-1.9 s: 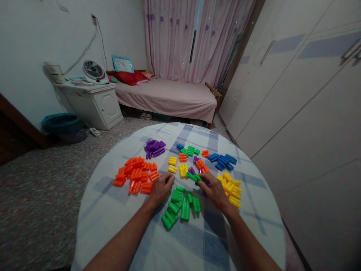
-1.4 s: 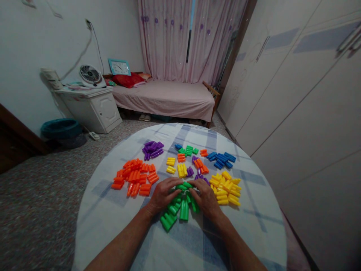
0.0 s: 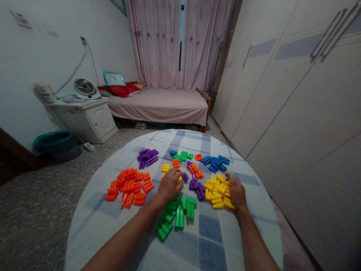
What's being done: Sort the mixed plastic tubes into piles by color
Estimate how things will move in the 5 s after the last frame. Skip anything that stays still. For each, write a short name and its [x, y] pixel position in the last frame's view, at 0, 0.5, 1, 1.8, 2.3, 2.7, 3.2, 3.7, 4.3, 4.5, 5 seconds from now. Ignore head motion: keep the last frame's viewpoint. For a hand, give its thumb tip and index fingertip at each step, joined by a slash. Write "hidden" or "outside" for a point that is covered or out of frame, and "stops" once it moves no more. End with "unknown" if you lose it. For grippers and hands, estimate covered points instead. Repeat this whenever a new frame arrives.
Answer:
yellow triple tube: [180, 178] [165, 166] [151, 155] [201, 184] [205, 181] [244, 175] [229, 180] stops
purple double tube: [185, 178] [187, 171] [148, 152] [194, 177] [183, 173] [138, 155] [143, 153] [143, 154] [138, 161] stops
purple triple tube: [193, 184] [193, 184] [193, 184] [193, 184] [193, 184] [193, 184] [193, 184] [193, 184] [193, 184] [194, 185] [185, 177]
left hand: [183, 182]/[185, 176] [189, 175]/[190, 166] [147, 148]/[147, 150] [191, 172]/[194, 176] [180, 168]/[183, 172] [141, 151]/[139, 151] [145, 157]/[141, 154] [147, 157]/[146, 153] [194, 185]/[195, 182] [198, 189]/[195, 182] [190, 179]/[187, 173]
right hand: [232, 177]/[225, 175] [230, 177]/[224, 177] [228, 178]/[224, 177] [204, 189]/[203, 178] [209, 186]/[207, 180] [246, 180]/[247, 175] [236, 180]/[233, 180] [244, 179]/[236, 178] [241, 179]/[235, 178] stops

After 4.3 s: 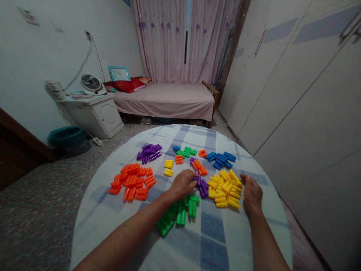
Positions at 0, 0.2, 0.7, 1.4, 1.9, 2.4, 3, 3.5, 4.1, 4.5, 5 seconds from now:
purple triple tube: [197, 181] [196, 182] [188, 173] [153, 149] hidden hidden hidden hidden hidden hidden hidden
long purple tube block: [204, 189] [204, 189] [204, 189] [204, 189] [204, 189] [205, 192] [159, 148] [152, 149] hidden hidden hidden
orange triple tube: [179, 160] [179, 160] [179, 160] [179, 160] [179, 160] [179, 160] [179, 160] [179, 160] [181, 160] [164, 159] [117, 187]
left hand: [196, 182]/[198, 178] [201, 186]/[198, 179] [192, 176]/[190, 170] [156, 147]/[156, 147] [200, 191]/[209, 182] [198, 189]/[203, 189] [158, 152]/[158, 148] [152, 149]/[151, 148] [182, 163]/[182, 159] [167, 163]/[167, 154] [125, 187]/[122, 178]

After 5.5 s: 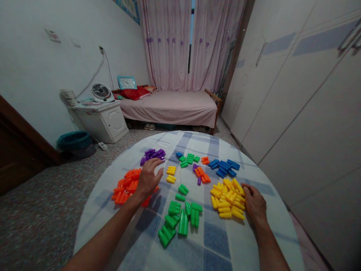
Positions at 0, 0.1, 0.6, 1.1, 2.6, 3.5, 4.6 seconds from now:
orange double tube: [205, 160] [205, 160] [205, 160] [196, 154] hidden hidden hidden
left hand: [162, 169]/[164, 163] [178, 162]/[181, 157] [203, 158]/[204, 157] [195, 155]/[196, 152] [175, 172]/[174, 166] [173, 169]/[177, 167] [173, 170]/[176, 168]
right hand: [245, 188]/[242, 185] [246, 188]/[242, 185] [245, 187]/[241, 186] [245, 187]/[242, 185] [248, 184]/[245, 178] [177, 156]/[177, 154] [197, 173]/[199, 170]

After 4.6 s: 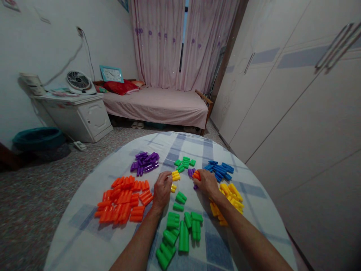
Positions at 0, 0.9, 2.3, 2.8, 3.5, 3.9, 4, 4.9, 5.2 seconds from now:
orange double tube: [197, 175] [171, 177] hidden hidden hidden hidden hidden hidden hidden
purple single tube: [196, 187] [196, 187] [198, 184] [142, 163] hidden hidden hidden hidden hidden
purple double tube: [191, 172] [191, 172] [191, 172] [191, 172] [192, 173] [190, 172] [178, 163] hidden hidden
left hand: [171, 177]/[174, 174] [170, 178]/[171, 172] [198, 185]/[197, 185] [144, 164]/[144, 163] [192, 176]/[193, 171] [188, 175]/[191, 167] [177, 169]/[180, 160] [175, 186]/[179, 180] [178, 201]/[184, 192]
right hand: [194, 178]/[196, 174] [250, 184]/[247, 180] [246, 187]/[240, 184] [245, 188]/[240, 185] stops

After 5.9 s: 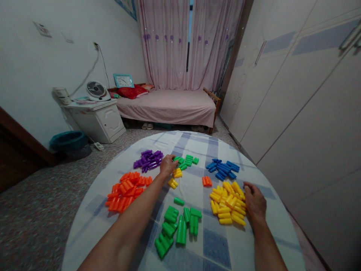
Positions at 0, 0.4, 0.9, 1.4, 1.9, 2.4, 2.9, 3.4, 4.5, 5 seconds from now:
orange triple tube: [207, 181] [207, 181] [207, 181] [206, 181] [196, 183] [187, 188] stops
yellow triple tube: [178, 173] [178, 173] [178, 173] [178, 173] [178, 173] [176, 173] [192, 169] [223, 188] hidden hidden
green single tube: [179, 201] [179, 201] [179, 201] [179, 201] [179, 201] [179, 201] [179, 201] [179, 201] [179, 202] [179, 184]
left hand: [177, 161]/[177, 158] [174, 174]/[176, 170] [174, 182]/[176, 176] [173, 181]/[176, 179] [173, 181]/[176, 178] [171, 180]/[176, 178] [172, 181]/[176, 178] [172, 181]/[176, 180] [178, 206]/[182, 201] [178, 186]/[181, 183]
right hand: [247, 187]/[244, 184] [247, 187]/[244, 183] [239, 183]/[237, 177] [205, 181]/[206, 177] [196, 186]/[195, 180] [176, 175]/[173, 169] [190, 173]/[191, 166] [222, 189]/[223, 184] [249, 187]/[244, 184] [241, 184]/[235, 182]

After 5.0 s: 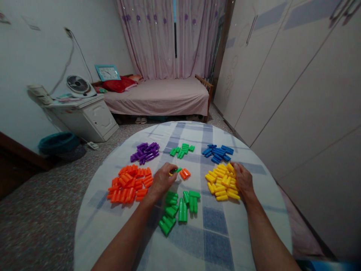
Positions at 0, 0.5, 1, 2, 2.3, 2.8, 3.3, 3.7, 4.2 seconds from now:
orange triple tube: [185, 174] [185, 174] [185, 174] [185, 174] [185, 174] [170, 170] [144, 172] hidden hidden
green single tube: [177, 171] [175, 156] hidden hidden hidden hidden hidden hidden hidden
green single tube: [186, 197] [186, 197] [186, 181] [186, 157] stops
green triple tube: [172, 199] [172, 199] [172, 199] [172, 199] [172, 199] [172, 199] [172, 199] [173, 200] [175, 170]
left hand: [176, 173]/[179, 170] [175, 159]/[177, 156] [192, 212]/[197, 193] [186, 160]/[190, 155] [188, 176]/[188, 169] [170, 175]/[172, 167] [152, 182]/[153, 174] [167, 207]/[179, 195] [175, 176]/[180, 166]

